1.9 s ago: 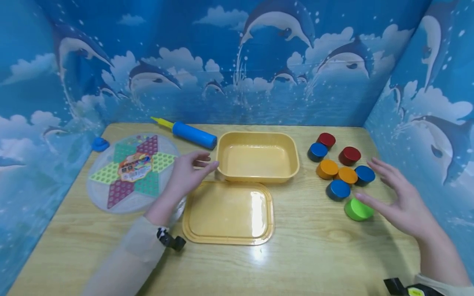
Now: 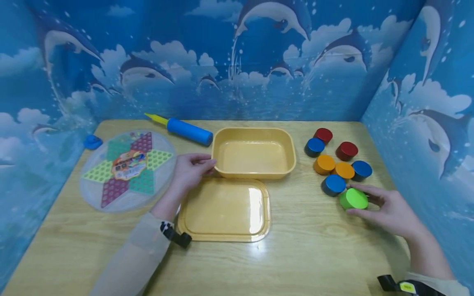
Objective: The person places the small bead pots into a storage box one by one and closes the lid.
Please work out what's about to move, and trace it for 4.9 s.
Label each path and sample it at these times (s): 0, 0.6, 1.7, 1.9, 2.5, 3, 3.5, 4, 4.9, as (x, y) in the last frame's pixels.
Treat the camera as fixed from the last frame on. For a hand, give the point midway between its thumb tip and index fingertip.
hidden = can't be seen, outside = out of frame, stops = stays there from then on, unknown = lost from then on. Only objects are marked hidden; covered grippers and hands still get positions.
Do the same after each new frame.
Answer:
green bead pot: (354, 200) (348, 182) (304, 148) (292, 146) (259, 142) (237, 145) (227, 147) stops
right hand: (348, 198) (343, 182) (298, 149) (287, 146) (253, 143) (230, 145) (221, 149) (226, 145) (283, 146)

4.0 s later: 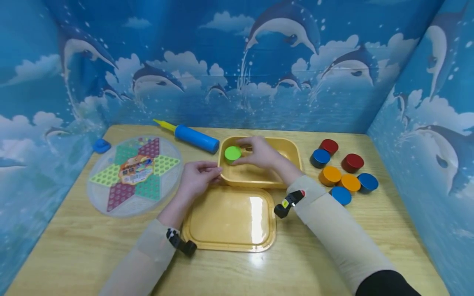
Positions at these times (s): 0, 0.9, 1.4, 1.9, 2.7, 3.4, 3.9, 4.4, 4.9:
blue bead pot: (341, 196) (341, 196) (341, 196) (341, 196) (341, 196) (341, 196) (342, 197) (344, 186) (334, 173)
right hand: (232, 152) (290, 155) (314, 168) (333, 179) (348, 199) (341, 196) (342, 199) (341, 184) (330, 171)

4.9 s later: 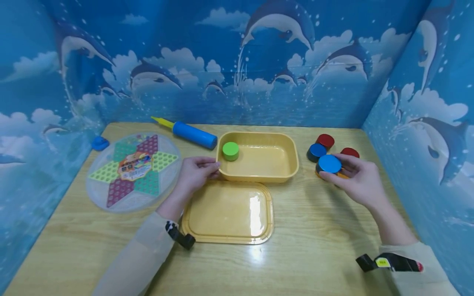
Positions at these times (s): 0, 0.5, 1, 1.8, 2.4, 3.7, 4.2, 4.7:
blue bead pot: (329, 166) (308, 153) (285, 141) (252, 145) (246, 151) stops
right hand: (326, 164) (304, 151) (282, 139) (251, 144) (242, 152) (289, 144) (329, 146) (356, 155)

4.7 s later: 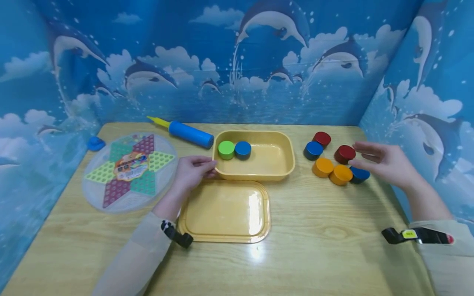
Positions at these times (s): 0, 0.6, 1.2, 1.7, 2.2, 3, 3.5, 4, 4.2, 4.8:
blue bead pot: (359, 174) (360, 172) (364, 168) (356, 153) (332, 137) (285, 134) (266, 142) (259, 149) stops
right hand: (352, 153) (357, 169) (362, 166) (353, 150) (329, 134) (283, 132) (264, 141) (256, 150) (256, 149) (268, 143)

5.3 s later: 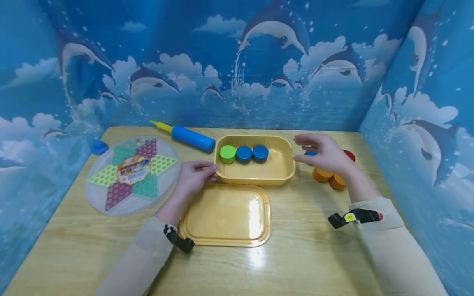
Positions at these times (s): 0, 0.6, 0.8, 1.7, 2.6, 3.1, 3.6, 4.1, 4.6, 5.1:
orange bead pot: (338, 182) (338, 182) (338, 182) (343, 179) (347, 155) (327, 142) (305, 140) (286, 142) (279, 148) (276, 154)
right hand: (294, 147) (325, 153) (333, 158) (339, 175) (343, 151) (323, 137) (300, 138) (282, 140) (273, 149) (271, 156)

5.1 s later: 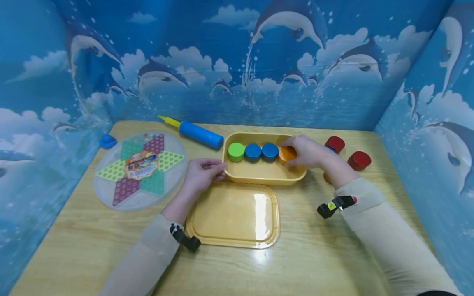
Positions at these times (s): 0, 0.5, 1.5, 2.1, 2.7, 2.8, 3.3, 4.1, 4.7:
orange bead pot: (327, 178) (327, 178) (327, 178) (327, 178) (339, 174) (339, 174) (341, 166) (302, 152) (257, 157)
right hand: (282, 156) (282, 153) (311, 150) (334, 163) (334, 171) (334, 171) (335, 163) (297, 150) (253, 156)

